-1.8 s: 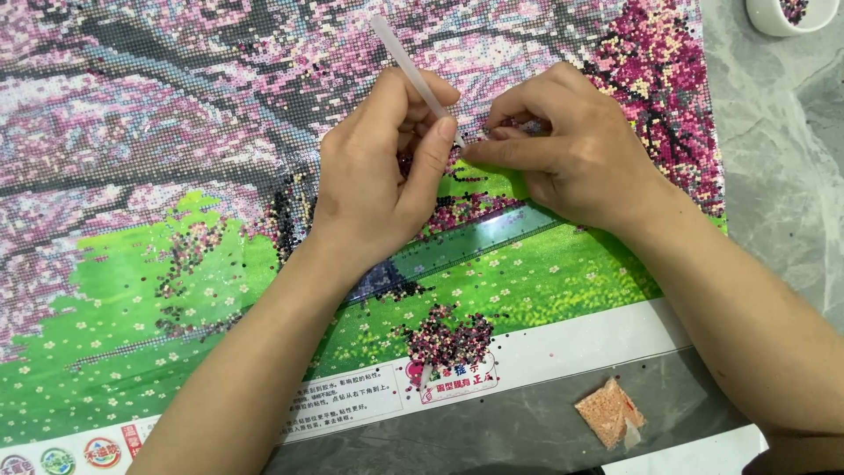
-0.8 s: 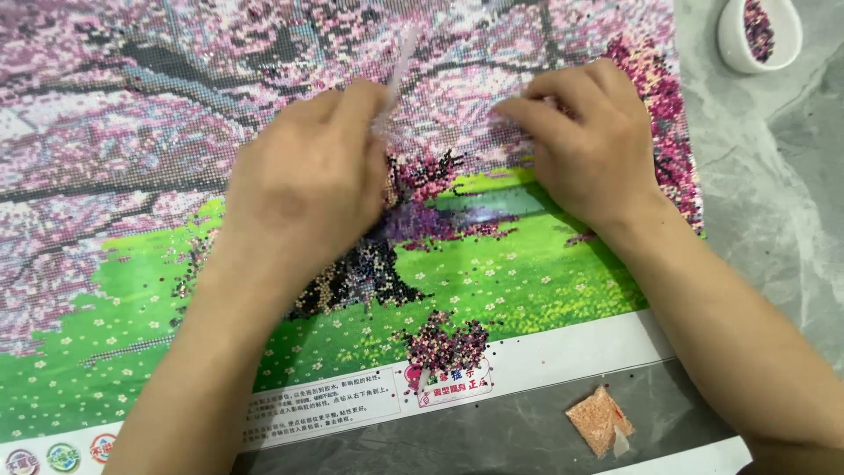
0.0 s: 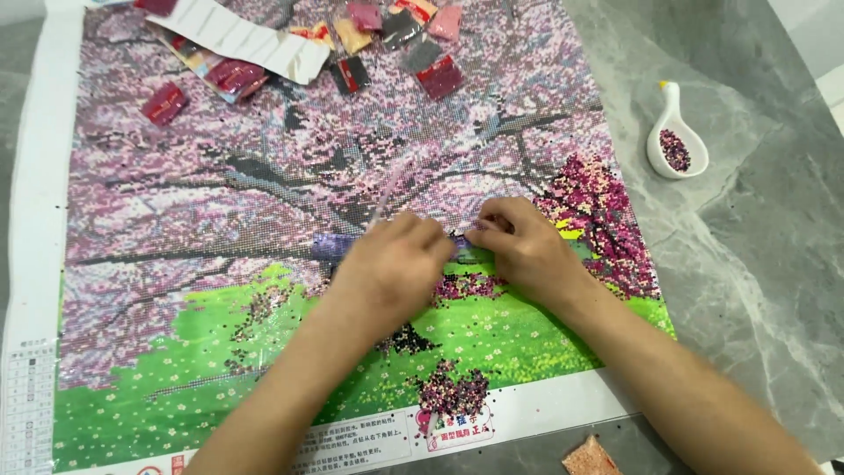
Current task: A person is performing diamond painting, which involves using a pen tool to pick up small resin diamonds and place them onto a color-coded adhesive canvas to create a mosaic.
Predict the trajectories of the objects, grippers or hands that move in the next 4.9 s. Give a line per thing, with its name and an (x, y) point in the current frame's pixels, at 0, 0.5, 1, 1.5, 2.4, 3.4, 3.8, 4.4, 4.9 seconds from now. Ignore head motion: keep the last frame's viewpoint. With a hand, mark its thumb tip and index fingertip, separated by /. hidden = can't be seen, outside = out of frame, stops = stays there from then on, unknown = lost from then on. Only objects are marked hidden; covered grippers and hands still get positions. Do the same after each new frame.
translucent white diamond painting pen: (384, 202) (401, 215) (384, 217) (388, 203) (384, 200) (411, 196) (378, 216) (376, 218) (373, 232)
transparent blue plastic ruler: (446, 247) (452, 244) (451, 246) (451, 244) (453, 249) (463, 252) (440, 286) (443, 287) (440, 299)
left hand: (432, 250)/(442, 254) (440, 265)/(443, 264) (408, 273)/(407, 283) (377, 264)/(387, 287) (377, 262)/(373, 274) (403, 257)/(397, 273) (389, 283)/(385, 302) (402, 283)/(400, 298) (418, 313)/(415, 327)
right hand: (485, 227)/(474, 238) (477, 236)/(472, 250) (479, 238)/(477, 249) (478, 250)/(459, 247) (501, 248)/(474, 256) (511, 244)/(484, 251) (491, 268)/(465, 278) (496, 269)/(469, 276) (484, 280)/(465, 291)

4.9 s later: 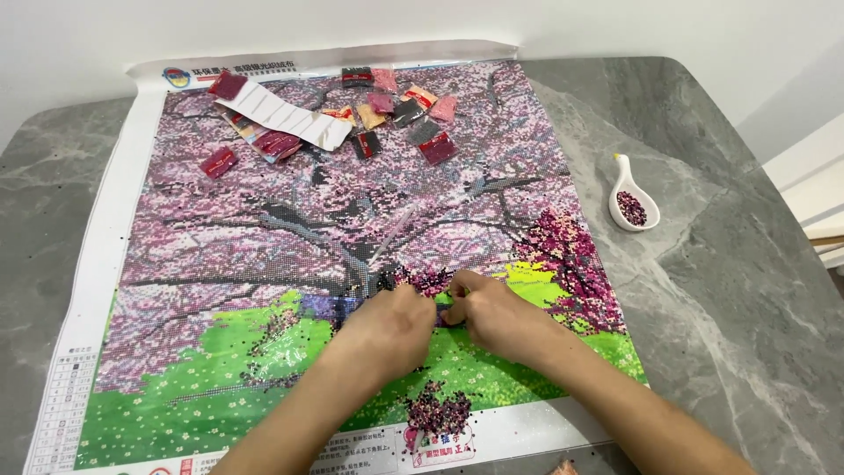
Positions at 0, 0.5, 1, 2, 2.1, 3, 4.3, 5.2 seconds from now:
translucent white diamond painting pen: (376, 264) (386, 238) (413, 217) (419, 314) (399, 352) (459, 340) (446, 326) (448, 337)
left hand: (410, 334)/(407, 348) (375, 296)/(374, 314) (379, 243)/(387, 231) (468, 323)/(462, 313) (459, 338)/(466, 343) (489, 352)/(454, 334) (469, 337)/(441, 319) (474, 351)/(444, 332)
right hand: (470, 311)/(453, 321) (474, 311)/(451, 323) (460, 297)/(434, 291) (496, 329)/(511, 298) (501, 333)/(519, 304) (526, 351)/(573, 312) (529, 360)/(564, 338) (526, 368)/(571, 335)

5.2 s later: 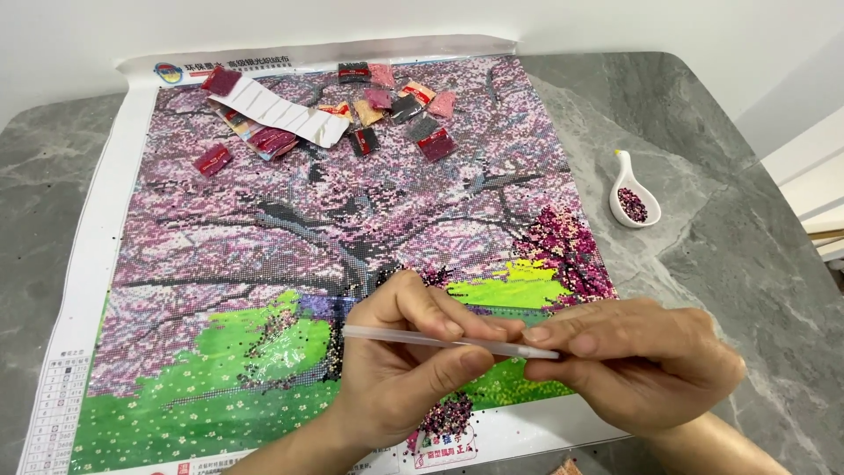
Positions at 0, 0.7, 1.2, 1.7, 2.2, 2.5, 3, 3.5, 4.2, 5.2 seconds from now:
translucent white diamond painting pen: (451, 343) (439, 349) (442, 354) (453, 351) (460, 349) (461, 349) (465, 350) (465, 345) (417, 349) (427, 336)
left hand: (478, 358)/(447, 338) (470, 358)/(440, 344) (475, 370)/(441, 348) (476, 362)/(450, 343) (478, 360)/(455, 340) (478, 360)/(455, 340) (478, 367)/(458, 340) (477, 362)/(456, 333) (465, 365)/(447, 356) (470, 363)/(453, 340)
right hand: (530, 372)/(577, 339) (527, 383)/(568, 342) (527, 381)/(566, 345) (532, 394)/(562, 373) (531, 396)/(572, 377) (532, 397)/(571, 377) (533, 404)/(571, 384) (533, 401)/(569, 381) (529, 388)/(554, 368) (525, 386)/(553, 367)

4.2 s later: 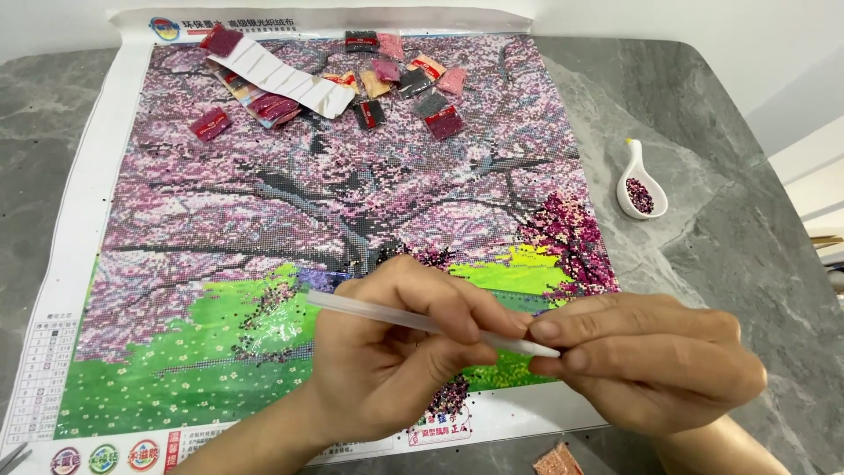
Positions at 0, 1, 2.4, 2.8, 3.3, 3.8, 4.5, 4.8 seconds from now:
translucent white diamond painting pen: (434, 325) (443, 312) (449, 281) (424, 262) (458, 307) (454, 313) (455, 315) (448, 291)
left hand: (484, 343)/(465, 333) (486, 342)/(469, 317) (465, 288)/(459, 286) (465, 280)/(447, 261) (462, 319)/(460, 323) (456, 324)/(455, 328) (455, 328)/(453, 334) (472, 319)/(475, 314)
right hand: (539, 371)/(567, 352) (534, 369)/(565, 351) (526, 334)/(587, 288) (526, 245)/(554, 209) (478, 231)/(481, 209) stops

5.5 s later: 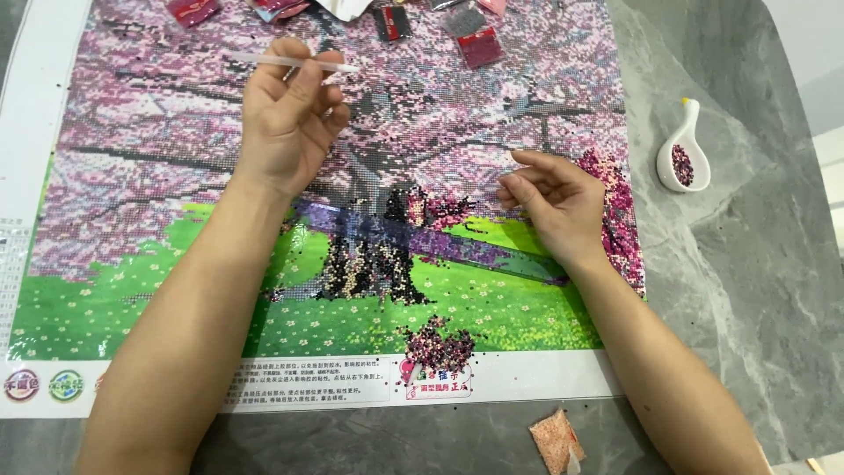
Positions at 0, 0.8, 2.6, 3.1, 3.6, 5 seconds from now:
translucent white diamond painting pen: (301, 63) (377, 122) (391, 128) (393, 126) (395, 132) (424, 151)
left hand: (320, 67)/(305, 58) (407, 142)/(405, 127) (411, 152)/(413, 140) (413, 154)/(416, 144) (413, 152)/(417, 141) (438, 176)/(437, 174)

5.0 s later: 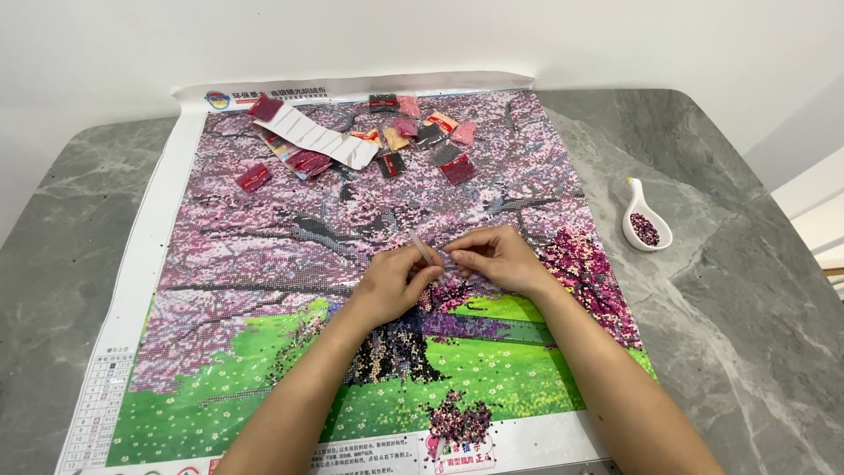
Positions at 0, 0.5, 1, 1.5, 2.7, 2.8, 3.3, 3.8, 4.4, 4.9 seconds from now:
translucent white diamond painting pen: (426, 253) (427, 254) (417, 251) (392, 235) (399, 240) (399, 239) (399, 239) (394, 234) (411, 257) (428, 258)
transparent blue plastic ruler: (464, 326) (464, 326) (464, 326) (464, 326) (464, 326) (464, 326) (464, 326) (464, 326) (447, 311) (444, 278)
left hand: (440, 271)/(439, 269) (441, 270)/(439, 270) (433, 266)/(434, 266) (406, 240)/(415, 240) (410, 244)/(418, 243) (410, 244)/(418, 243) (408, 244)/(417, 243) (407, 242)/(414, 241) (402, 289)/(384, 278) (418, 297)/(426, 292)
right hand: (453, 258)/(444, 250) (453, 258)/(444, 252) (451, 251)/(441, 256) (441, 265)/(440, 276) (438, 278)/(440, 285) (438, 278)/(440, 285) (437, 274)/(444, 288) (454, 241)/(448, 255) (454, 306)/(468, 328) (460, 264)/(466, 287)

